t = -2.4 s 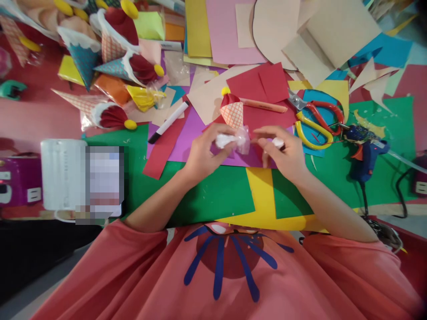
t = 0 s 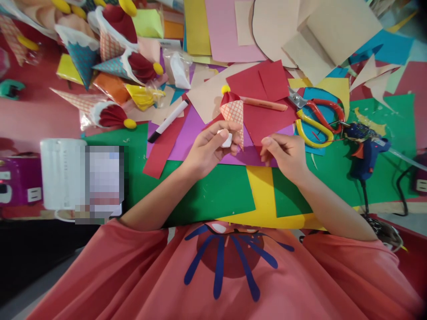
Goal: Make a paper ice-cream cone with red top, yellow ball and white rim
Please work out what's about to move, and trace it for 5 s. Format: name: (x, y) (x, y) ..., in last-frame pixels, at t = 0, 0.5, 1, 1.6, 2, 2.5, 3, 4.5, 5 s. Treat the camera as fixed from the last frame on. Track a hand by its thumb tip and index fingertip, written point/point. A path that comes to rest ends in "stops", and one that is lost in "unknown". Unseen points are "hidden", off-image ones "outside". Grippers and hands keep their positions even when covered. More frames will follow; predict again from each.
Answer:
piece of white clay: (225, 139) (235, 145) (251, 150) (258, 140) (274, 133) (253, 144) (244, 153) (247, 152) (244, 155)
left hand: (233, 129)/(238, 131) (237, 137)/(247, 125) (236, 140)/(258, 133) (239, 174)/(251, 122) (242, 177)/(258, 129) (248, 160)/(251, 134) (251, 159)/(244, 150) (249, 161)/(249, 147) (249, 164)/(245, 149)
right hand: (261, 136)/(262, 156) (261, 139)/(258, 128) (242, 162)/(255, 129) (256, 147)/(249, 135) (270, 138)/(263, 123) (252, 151)/(252, 124) (242, 164)/(239, 145) (250, 159)/(250, 140) (246, 160)/(240, 151)

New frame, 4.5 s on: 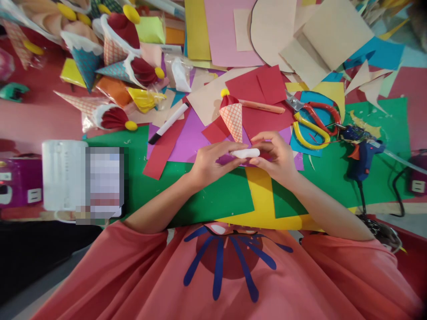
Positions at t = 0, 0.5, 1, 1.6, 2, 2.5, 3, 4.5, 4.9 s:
right hand: (248, 160)/(248, 142) (245, 161)/(239, 152) (248, 159)/(243, 151) (247, 157)/(243, 150) (245, 162)/(243, 148) (247, 159)/(242, 150) (242, 169)/(243, 143) (243, 163)/(243, 146) (250, 154)/(248, 151)

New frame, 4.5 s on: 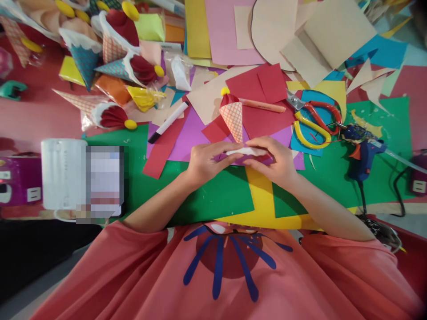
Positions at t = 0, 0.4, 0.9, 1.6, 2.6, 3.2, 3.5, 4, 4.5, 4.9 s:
left hand: (243, 155)/(244, 148) (244, 160)/(246, 146) (246, 165)/(247, 144) (245, 164)/(248, 144) (244, 165)/(246, 146) (245, 168)/(247, 151) (244, 162)/(247, 153) (242, 157)/(244, 147) (244, 169)/(246, 136) (243, 157)/(242, 151)
right hand: (243, 162)/(243, 146) (251, 154)/(248, 150) (250, 155)/(247, 152) (248, 155)/(248, 149) (249, 158)/(247, 152) (246, 161)/(246, 155) (245, 162)/(245, 152) (252, 154)/(251, 149) (251, 155)/(252, 150) (247, 159)/(245, 151)

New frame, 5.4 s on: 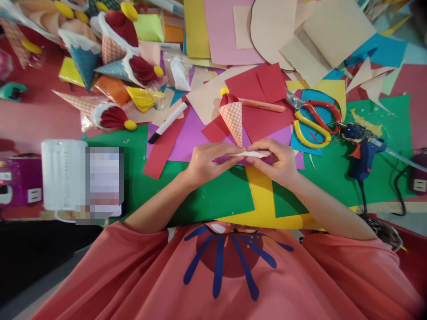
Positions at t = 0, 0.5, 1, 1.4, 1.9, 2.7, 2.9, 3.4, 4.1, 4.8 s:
piece of white clay: (251, 154) (246, 151) (250, 152) (247, 152) (245, 152) (240, 152) (240, 153) (242, 152) (248, 152) (243, 151)

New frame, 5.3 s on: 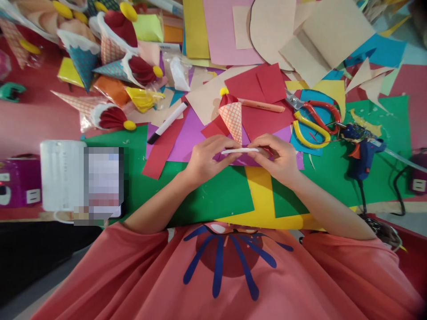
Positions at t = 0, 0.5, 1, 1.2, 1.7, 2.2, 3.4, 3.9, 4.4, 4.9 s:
piece of white clay: (242, 150) (242, 152) (242, 154) (241, 152) (244, 150) (245, 146) (249, 149) (251, 149) (246, 150) (243, 154)
left hand: (243, 155)/(240, 150) (244, 158)/(242, 153) (244, 158)/(242, 155) (244, 159)/(240, 148) (242, 157)/(240, 149) (239, 156)/(236, 141) (244, 165)/(244, 137) (243, 158)/(245, 140) (240, 152)/(239, 151) (243, 155)/(238, 155)
right hand: (248, 153)/(248, 151) (245, 156)/(244, 153) (245, 158)/(244, 155) (245, 159)/(242, 150) (248, 152)/(245, 147) (248, 152)/(250, 146) (252, 152)/(253, 147) (248, 153)/(249, 148) (243, 159)/(244, 143) (243, 161)/(241, 151)

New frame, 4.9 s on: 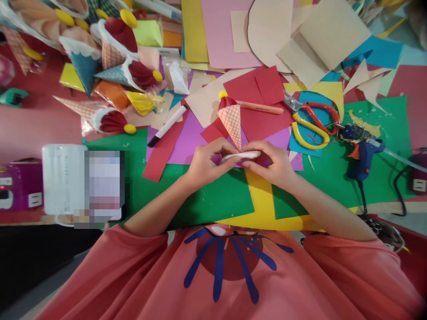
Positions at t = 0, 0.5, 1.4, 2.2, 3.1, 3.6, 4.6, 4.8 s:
left hand: (242, 157)/(237, 157) (242, 158)/(239, 156) (242, 156)/(241, 152) (242, 160)/(243, 149) (243, 161)/(239, 152) (241, 158)/(239, 152) (243, 160)/(239, 156) (245, 166)/(242, 153)

